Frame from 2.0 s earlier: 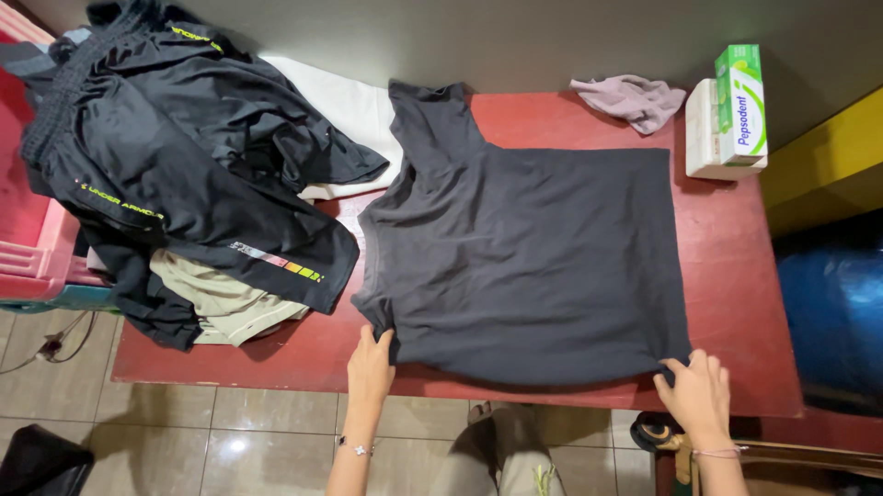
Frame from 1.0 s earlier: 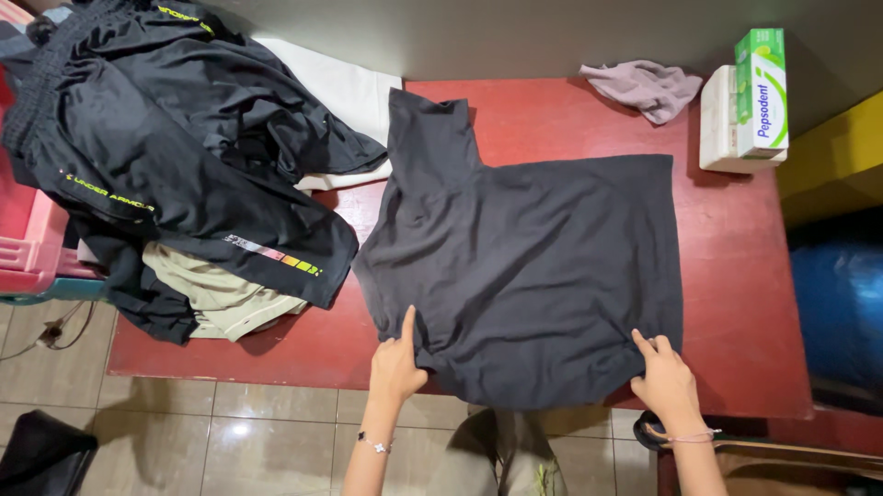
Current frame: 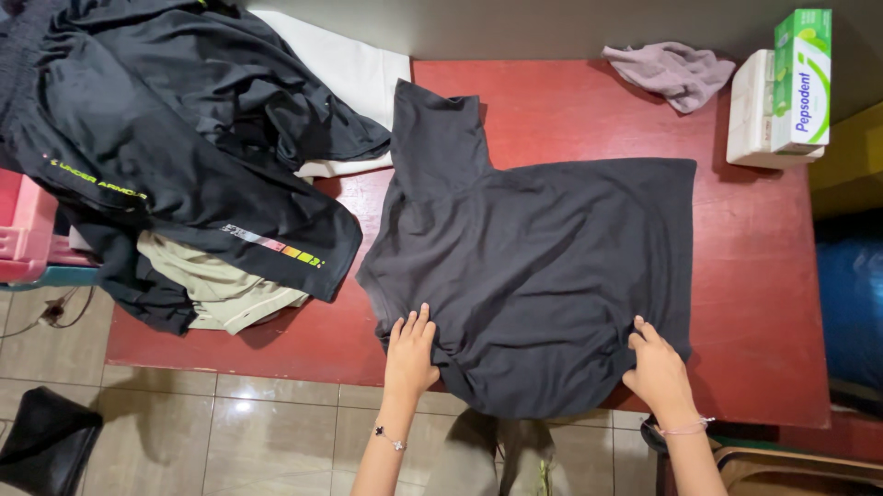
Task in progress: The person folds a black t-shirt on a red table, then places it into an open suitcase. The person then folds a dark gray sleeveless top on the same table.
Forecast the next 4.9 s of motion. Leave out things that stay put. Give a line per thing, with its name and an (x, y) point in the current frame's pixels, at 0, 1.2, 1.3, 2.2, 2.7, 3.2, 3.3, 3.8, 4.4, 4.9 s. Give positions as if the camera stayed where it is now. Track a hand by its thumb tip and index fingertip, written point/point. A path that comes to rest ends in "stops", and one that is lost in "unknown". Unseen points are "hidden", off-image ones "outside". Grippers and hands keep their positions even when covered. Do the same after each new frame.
black t-shirt: (530, 276) (527, 281) (525, 280) (521, 339) (512, 328) (518, 296) (524, 287) (520, 196) (525, 198) (525, 188)
left hand: (425, 361)/(431, 328) (424, 367)/(428, 337) (428, 367)/(429, 334) (417, 389)/(427, 358) (372, 273)/(372, 257) (375, 213)/(360, 203) (380, 207)/(364, 201) (402, 201)/(386, 183) (379, 276)/(347, 260) (350, 256)/(343, 248)
right hand: (639, 371)/(633, 347) (632, 364)/(627, 342) (630, 361)/(625, 339) (632, 415)/(615, 405) (707, 308)/(701, 283) (692, 244)/(700, 230) (697, 233)/(706, 223) (607, 228)/(633, 188) (667, 277)/(709, 272) (724, 261)/(732, 260)

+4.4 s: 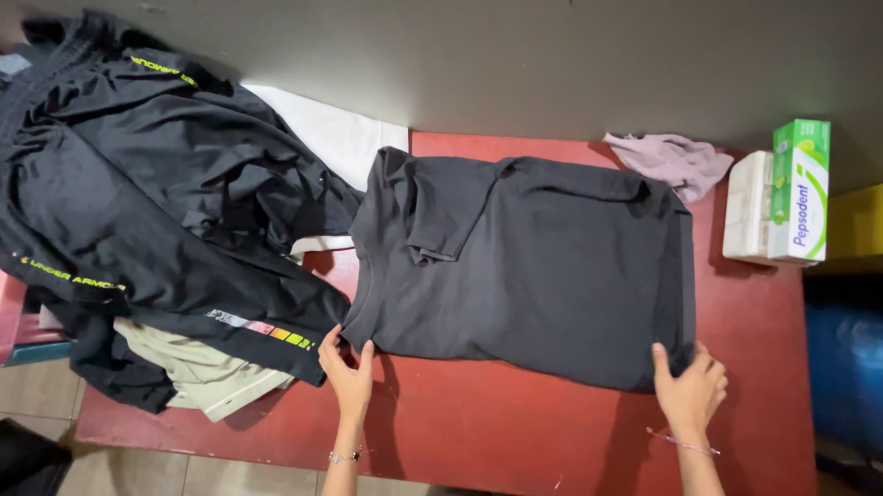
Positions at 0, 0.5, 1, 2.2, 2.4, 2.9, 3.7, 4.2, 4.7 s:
black t-shirt: (521, 265) (522, 260) (527, 258) (531, 289) (519, 310) (508, 320) (510, 324) (512, 310) (521, 307)
left hand: (370, 341)/(337, 325) (340, 320)/(333, 311) (363, 290)/(348, 283) (360, 359)/(349, 328) (343, 375)/(326, 351) (388, 400)/(377, 367) (414, 348)/(410, 338) (442, 340)/(421, 357) (408, 244)/(392, 246)
right hand: (659, 351)/(701, 346) (717, 347)/(725, 345) (692, 326)/(695, 330) (700, 400)/(710, 386) (692, 423)/(718, 398) (649, 442)/(658, 398) (642, 377)/(654, 379) (643, 293)/(675, 287) (691, 280)/(718, 287)

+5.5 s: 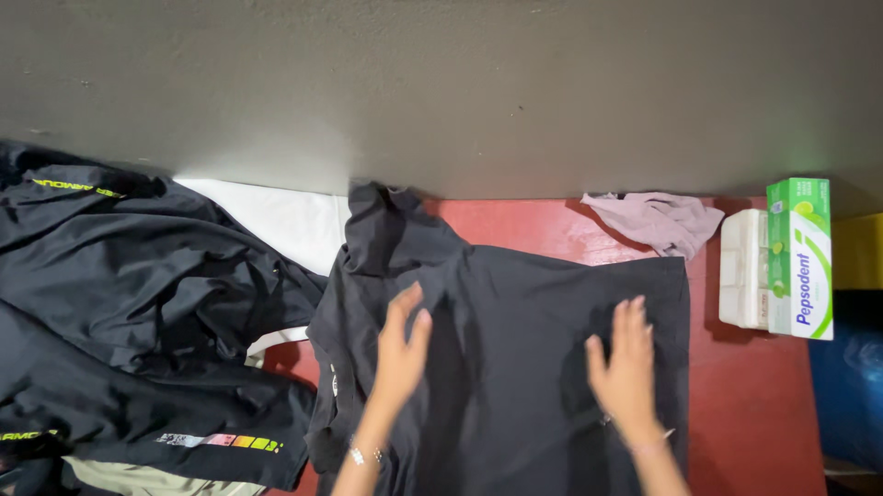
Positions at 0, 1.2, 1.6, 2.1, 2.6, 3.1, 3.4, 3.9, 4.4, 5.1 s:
black t-shirt: (504, 365) (498, 385) (504, 394) (506, 394) (511, 380) (505, 391) (509, 388) (509, 388) (516, 379) (516, 380)
left hand: (424, 315)/(414, 288) (393, 432)/(374, 405) (394, 450)/(378, 424) (390, 488)/(371, 462) (396, 492)/(373, 459) (394, 493)/(372, 461) (389, 495)/(367, 461) outside/(339, 479) outside/(345, 489) outside
right hand: (592, 340)/(626, 304) (609, 430)/(643, 401) (591, 446)/(619, 420) outside/(655, 474) (686, 478)/(697, 478) outside/(682, 488) outside/(569, 478) outside outside outside

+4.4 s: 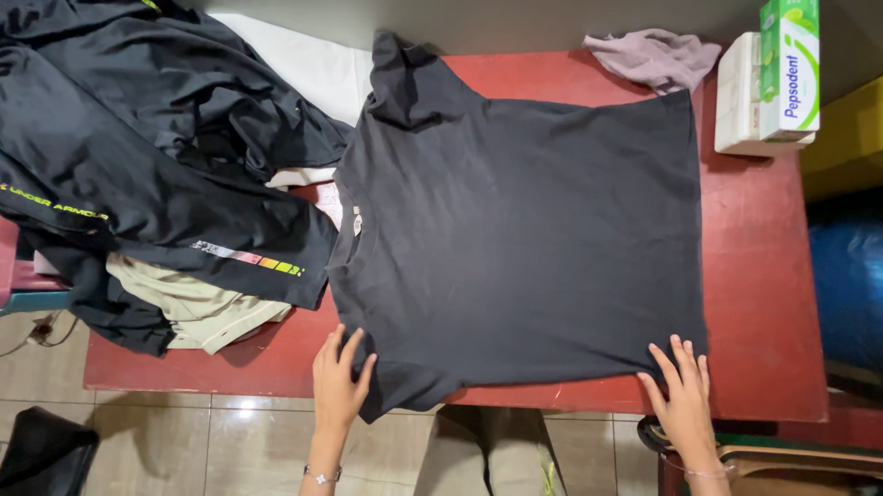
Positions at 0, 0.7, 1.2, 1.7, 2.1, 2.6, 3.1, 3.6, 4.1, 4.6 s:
black t-shirt: (517, 237) (517, 241) (518, 242) (517, 224) (522, 214) (523, 221) (530, 213) (521, 224) (513, 221) (523, 230)
left hand: (374, 359)/(359, 336) (358, 392)/(359, 371) (357, 358)/(358, 357) (368, 267)/(359, 263) (364, 244)/(355, 244) (361, 260)/(346, 261) (365, 242)/(348, 237) (379, 239)/(369, 228) (393, 235)/(378, 218) (489, 288)/(486, 256)
right hand: (644, 376)/(655, 348) (678, 376)/(675, 362) (687, 362)/(684, 350) (698, 282)/(703, 281) (697, 280)/(707, 276) (706, 286)/(716, 285) (704, 268)/(721, 253) (435, 266)/(428, 247) (454, 255)/(452, 217) (542, 295)/(551, 260)

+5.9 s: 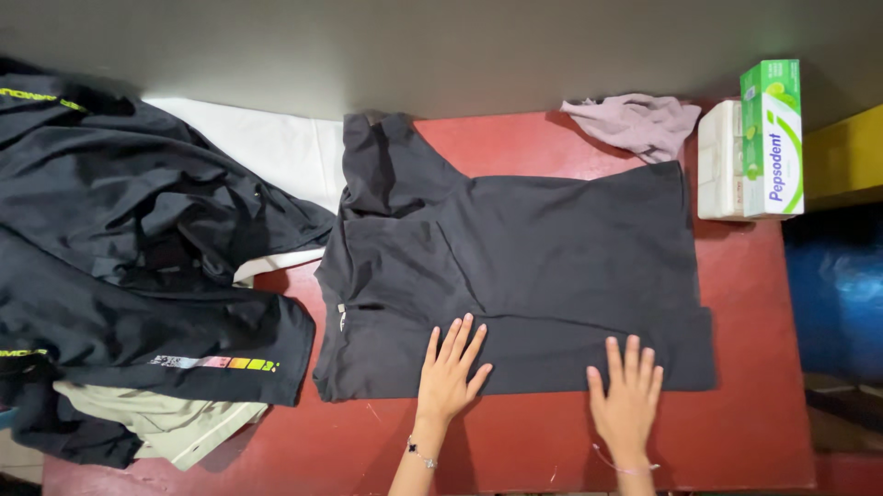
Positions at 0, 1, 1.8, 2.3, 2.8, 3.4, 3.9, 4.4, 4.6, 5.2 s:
left hand: (489, 364)/(482, 325) (495, 370)/(487, 329) (496, 373)/(489, 333) (506, 353)/(505, 331) (515, 355)/(519, 326) (512, 355)/(500, 321) (463, 379)/(458, 341) (384, 366)/(363, 336) (383, 370)/(363, 340) (362, 360)/(347, 339)
right hand: (592, 370)/(615, 339) (608, 365)/(646, 341) (633, 342)/(653, 305) (599, 343)/(624, 310) (661, 337)/(668, 306) (658, 325)/(681, 306) (631, 339)/(655, 305) (646, 340)/(671, 308) (647, 342)/(672, 310) (456, 276)/(451, 250)

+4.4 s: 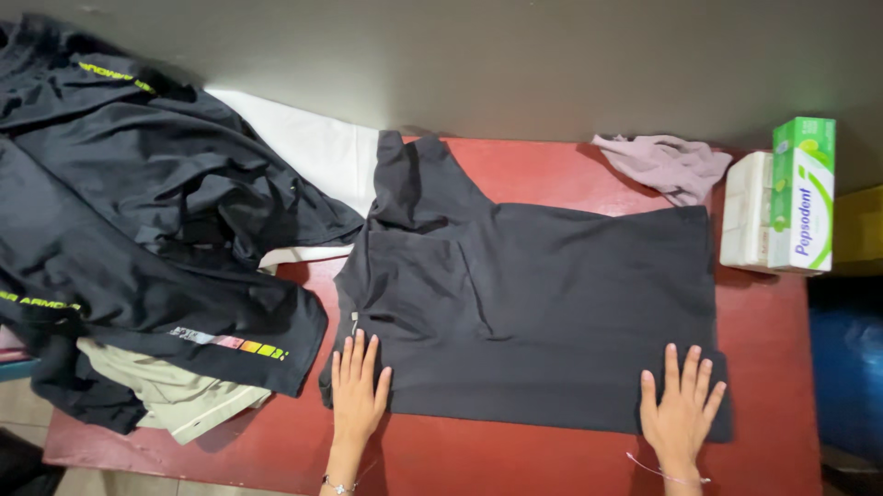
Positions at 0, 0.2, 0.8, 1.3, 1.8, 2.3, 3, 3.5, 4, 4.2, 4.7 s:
black t-shirt: (527, 309) (524, 314) (522, 317) (500, 299) (518, 301) (529, 317) stops
left hand: (388, 370)/(372, 338) (387, 373)/(372, 342) (368, 361)/(357, 339) (370, 360)/(359, 339) (369, 378)/(361, 344) (359, 379)/(355, 369) (349, 378)/(348, 363) (361, 382)/(356, 372) (356, 382)/(358, 367) (355, 380)/(355, 365) (464, 366)/(466, 345)
right hand: (646, 376)/(674, 348) (647, 379)/(674, 350) (469, 290)/(467, 265) (399, 302)/(376, 281) (464, 277)/(461, 273) (547, 378)/(533, 354) (559, 392)/(544, 382) (537, 337)/(550, 347) (551, 344)/(558, 348) stops

